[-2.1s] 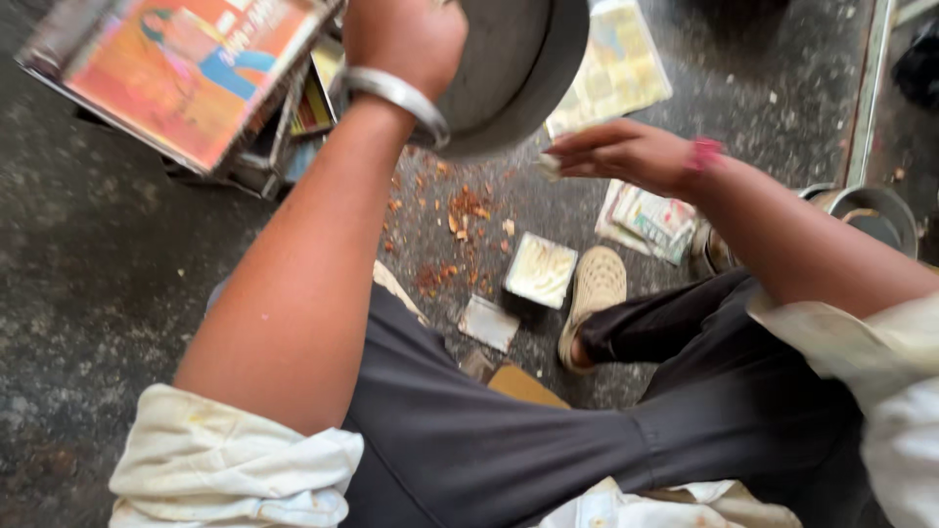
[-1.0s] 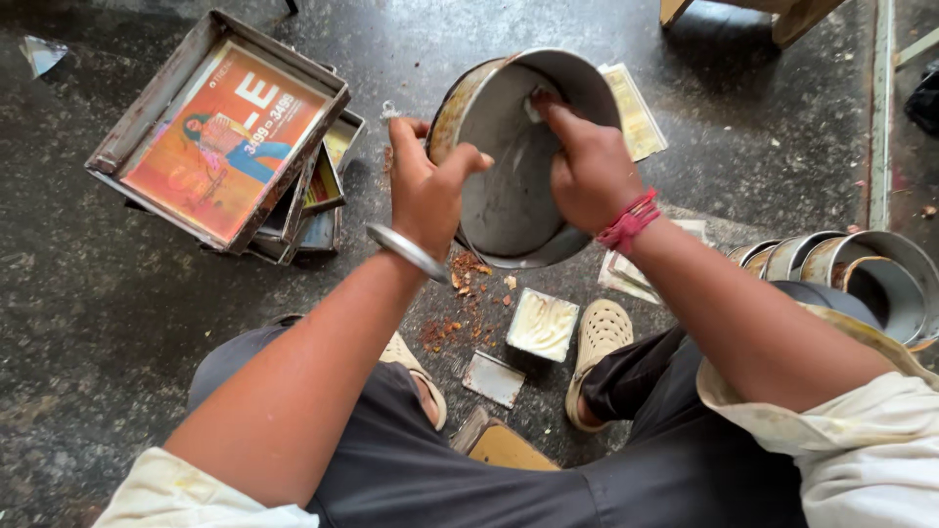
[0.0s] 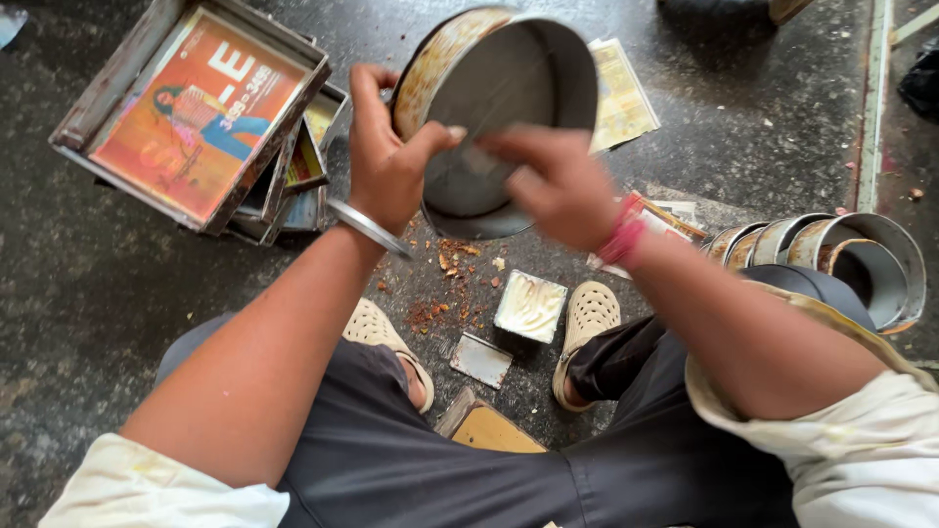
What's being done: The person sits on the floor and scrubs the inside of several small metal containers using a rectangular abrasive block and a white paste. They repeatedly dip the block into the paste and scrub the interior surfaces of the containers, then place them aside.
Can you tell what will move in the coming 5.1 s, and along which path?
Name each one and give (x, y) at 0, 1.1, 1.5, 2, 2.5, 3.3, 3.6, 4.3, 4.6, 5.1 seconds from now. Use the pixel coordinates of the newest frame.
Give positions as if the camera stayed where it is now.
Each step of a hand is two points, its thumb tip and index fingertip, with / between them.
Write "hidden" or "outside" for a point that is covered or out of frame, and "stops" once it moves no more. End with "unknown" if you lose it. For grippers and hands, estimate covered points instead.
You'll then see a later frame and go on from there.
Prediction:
large round grey metal tin: (496, 123) (458, 141) (453, 145) (504, 79) (488, 81) (498, 58) (459, 95) (459, 84) (435, 118) (474, 88)
left hand: (451, 131)/(400, 83) (408, 114)/(363, 61) (426, 110)/(371, 64) (427, 69)/(411, 53) (444, 74)/(410, 31) (426, 41)/(414, 15) (383, 78)/(365, 33) (418, 62)/(380, 33) (402, 59)/(382, 42) (406, 46)/(380, 55)
right hand: (508, 195)/(474, 167) (512, 235)/(500, 193) (474, 270)/(434, 233) (479, 199)/(459, 162) (476, 208)/(464, 160) (486, 157)/(448, 118) (438, 180)/(418, 156) (463, 182)/(444, 136) (469, 216)/(429, 194) (475, 168)/(438, 138)

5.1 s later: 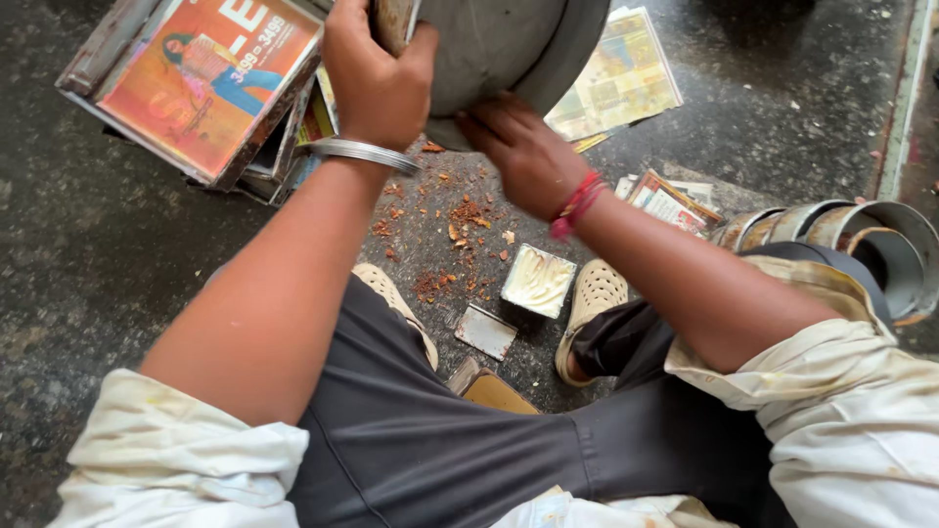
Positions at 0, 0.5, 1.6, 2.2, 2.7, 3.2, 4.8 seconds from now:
large round grey metal tin: (496, 56) hidden (476, 50) (502, 67) (504, 47) (478, 126) hidden
right hand: (492, 140)/(456, 108) (489, 151)/(457, 99) (495, 149)/(471, 122) (483, 181)/(482, 165) (510, 175)/(483, 157) (496, 222)/(470, 207) (560, 272)/(560, 262)

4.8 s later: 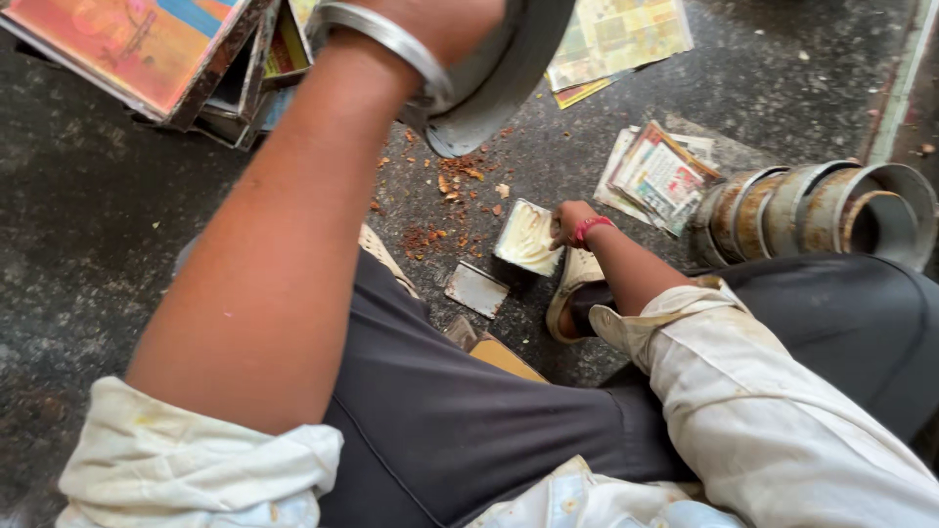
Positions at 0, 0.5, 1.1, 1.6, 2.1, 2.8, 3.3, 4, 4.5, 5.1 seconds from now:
large round grey metal tin: hidden hidden (506, 24) (488, 24) (479, 45) (507, 16) (475, 51) (590, 15) (613, 19) outside
colourful orange newspaper sheet: (657, 158) (657, 158) (657, 158) (657, 158) (656, 148) (659, 157) (719, 61) (571, 40) (538, 81) (516, 18)
right hand: (556, 239)/(557, 229) (548, 220)/(529, 202) (664, 122)/(663, 107) (608, 170)/(637, 154) (629, 159)/(630, 160) (683, 142)/(683, 143) (759, 25)/(774, 22) (534, 169)/(531, 157) (526, 153)/(542, 32) (632, 35)/outside

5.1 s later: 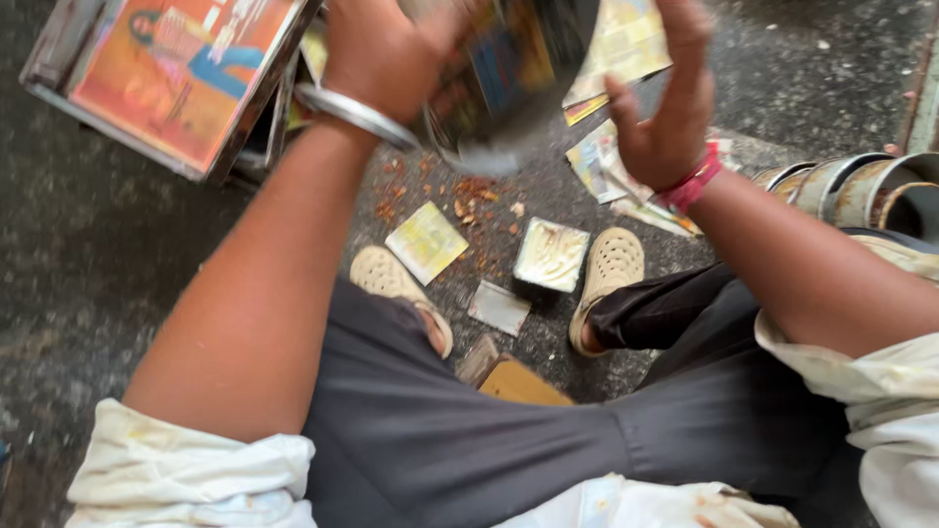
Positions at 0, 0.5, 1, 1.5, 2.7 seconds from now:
large round grey metal tin: (502, 76) (425, 75) (392, 206) (263, 281) (296, 210)
colourful orange newspaper sheet: (499, 66) (459, 68) (407, 201) (298, 275) hidden
left hand: (467, 2)/outside (475, 29)/(454, 6) (468, 73)/(441, 39) (445, 83)/(413, 41) (470, 113)/(420, 11)
right hand: (610, 76)/outside (538, 80)/(502, 82) (516, 154)/(521, 147) (356, 258)/(364, 251) (439, 204)/(438, 188)

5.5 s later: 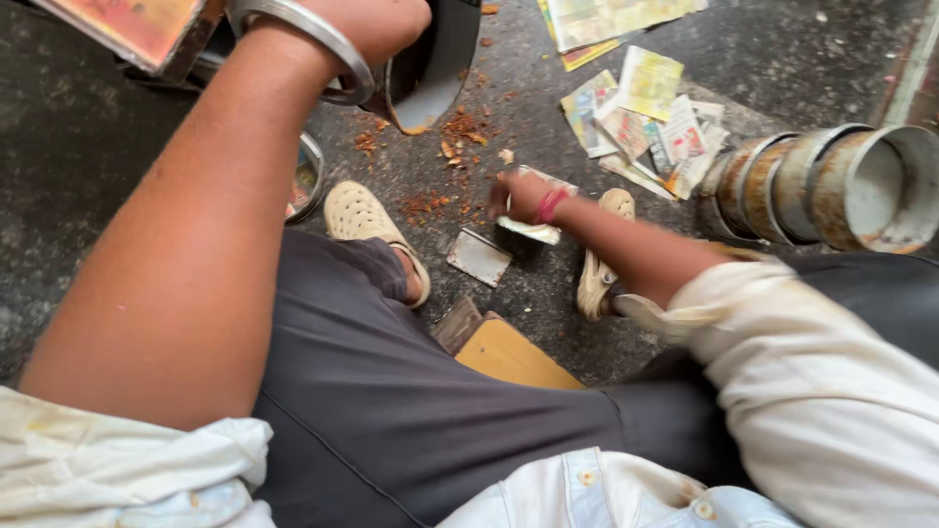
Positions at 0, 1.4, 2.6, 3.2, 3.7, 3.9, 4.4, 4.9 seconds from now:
small rusty round tin: (425, 62) (455, 15) (451, 1) outside outside outside stops
rectangular metal scraper: (478, 257) (495, 42) (492, 101) (520, 57) (506, 69) (501, 73) (508, 67) (494, 87)
left hand: (417, 12)/(407, 21) (463, 2)/outside outside outside outside outside stops
right hand: (495, 198)/(494, 192) (530, 57)/(513, 29) (495, 65)/(487, 44) (509, 54)/(502, 14) (490, 63)/(479, 14) (488, 61)/(475, 3) (494, 55)/(482, 5) (487, 61)/outside

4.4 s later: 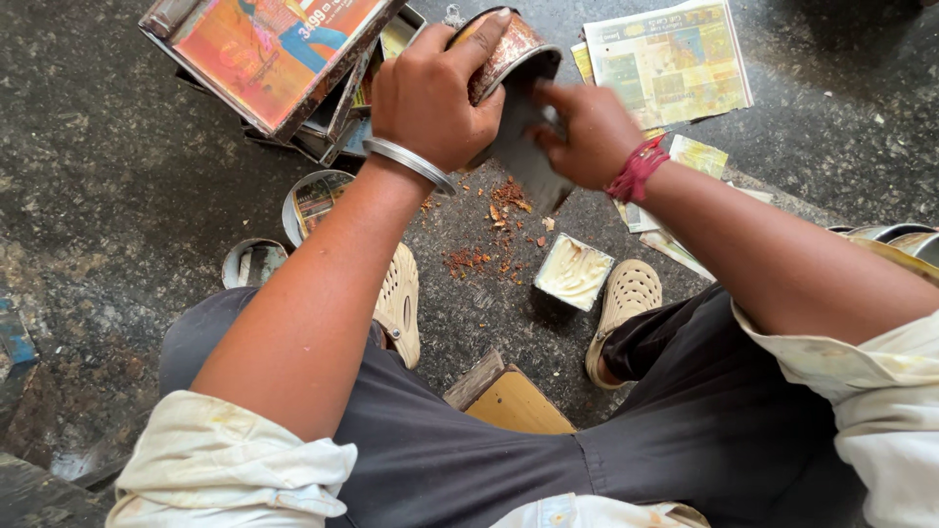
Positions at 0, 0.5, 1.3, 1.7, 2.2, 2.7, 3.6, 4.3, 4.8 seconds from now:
small rusty round tin: (506, 73) (505, 71) (510, 83) (506, 102) (508, 100) (473, 69) (519, 46) (526, 44) (516, 39)
rectangular metal scraper: (531, 161) (515, 179) (535, 161) (538, 153) (538, 170) (566, 96) (523, 140) (525, 153) (532, 147)
left hand: (496, 88)/(504, 5) (496, 87)/(501, 4) (500, 93)/(506, 18) (505, 106)/(510, 34) (505, 109)/(512, 39) (450, 38)/(431, 4) (469, 77)/outside (456, 63)/outside (455, 69)/outside
right hand: (525, 140)/(518, 98) (518, 147)/(514, 92) (530, 144)/(524, 92) (535, 141)/(543, 118) (535, 152)/(526, 126) (571, 94)/(573, 50) (520, 134)/(531, 79) (519, 137)/(516, 64) (526, 146)/(528, 82)

